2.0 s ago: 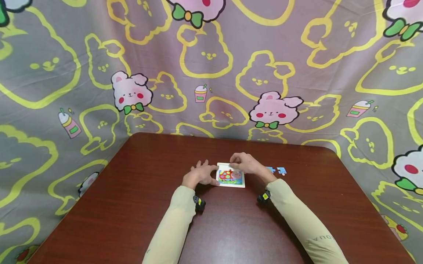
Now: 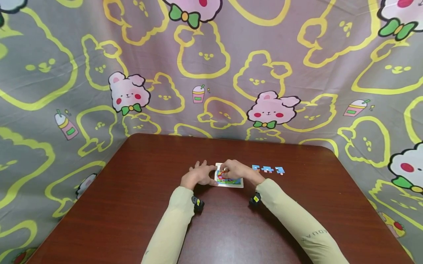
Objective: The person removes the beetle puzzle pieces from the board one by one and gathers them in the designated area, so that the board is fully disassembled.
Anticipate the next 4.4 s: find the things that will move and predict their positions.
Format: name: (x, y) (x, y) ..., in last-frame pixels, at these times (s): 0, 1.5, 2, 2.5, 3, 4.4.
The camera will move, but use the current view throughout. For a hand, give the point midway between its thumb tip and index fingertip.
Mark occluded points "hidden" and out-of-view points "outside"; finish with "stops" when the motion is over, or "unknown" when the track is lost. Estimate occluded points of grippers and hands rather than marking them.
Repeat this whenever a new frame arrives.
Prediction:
red puzzle piece with yellow spots: (222, 174) (251, 172) (257, 179) stops
right hand: (221, 175) (253, 173) (259, 179) (258, 179) (255, 174) (229, 175)

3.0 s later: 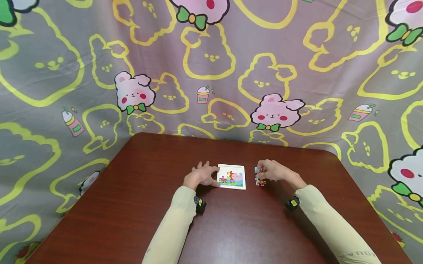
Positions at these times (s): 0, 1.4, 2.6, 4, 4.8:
red and yellow puzzle piece: (231, 176) (231, 176) (231, 174) (247, 172) (269, 180)
right hand: (258, 176) (231, 177) (231, 176) (248, 170) (270, 177)

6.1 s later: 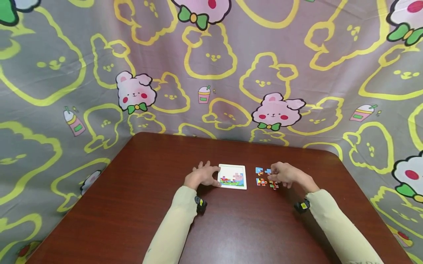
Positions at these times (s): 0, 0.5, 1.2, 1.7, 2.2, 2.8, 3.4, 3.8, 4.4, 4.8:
pink puzzle piece: (239, 176) (239, 176) (239, 176) (239, 176) (239, 173) (240, 172) (254, 170) (264, 172) (281, 177) (286, 182)
right hand: (271, 178) (257, 172) (242, 174) (240, 176) (240, 175) (241, 170) (256, 170) (266, 171) (282, 175) (287, 180)

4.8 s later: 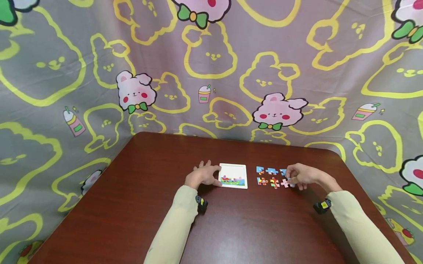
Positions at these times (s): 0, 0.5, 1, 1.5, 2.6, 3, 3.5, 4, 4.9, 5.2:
right hand: (288, 181) (288, 184) (284, 176) (268, 169) (235, 173) (228, 176) (226, 182) stops

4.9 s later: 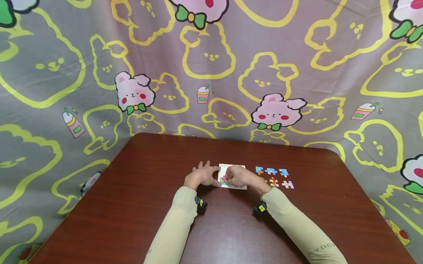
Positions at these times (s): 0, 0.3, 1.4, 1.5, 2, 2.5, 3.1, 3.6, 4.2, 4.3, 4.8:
red and green corner puzzle piece: (225, 180) (225, 180) (254, 185) (257, 187) (264, 192) stops
right hand: (227, 181) (226, 180) (256, 183) (259, 185) (264, 190) (263, 190) (261, 191) (246, 179) (233, 181) stops

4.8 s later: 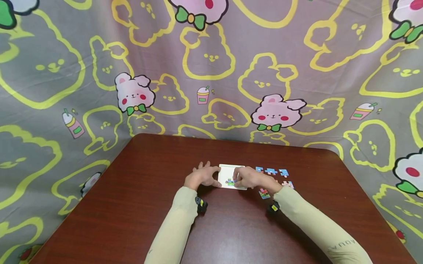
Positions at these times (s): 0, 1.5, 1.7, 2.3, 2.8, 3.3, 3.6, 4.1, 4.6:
green edge puzzle piece: (231, 182) (257, 186) (268, 191) (276, 196) stops
right hand: (235, 183) (260, 186) (271, 190) (280, 194) (279, 195) (258, 182) (248, 181) (240, 186) (241, 184)

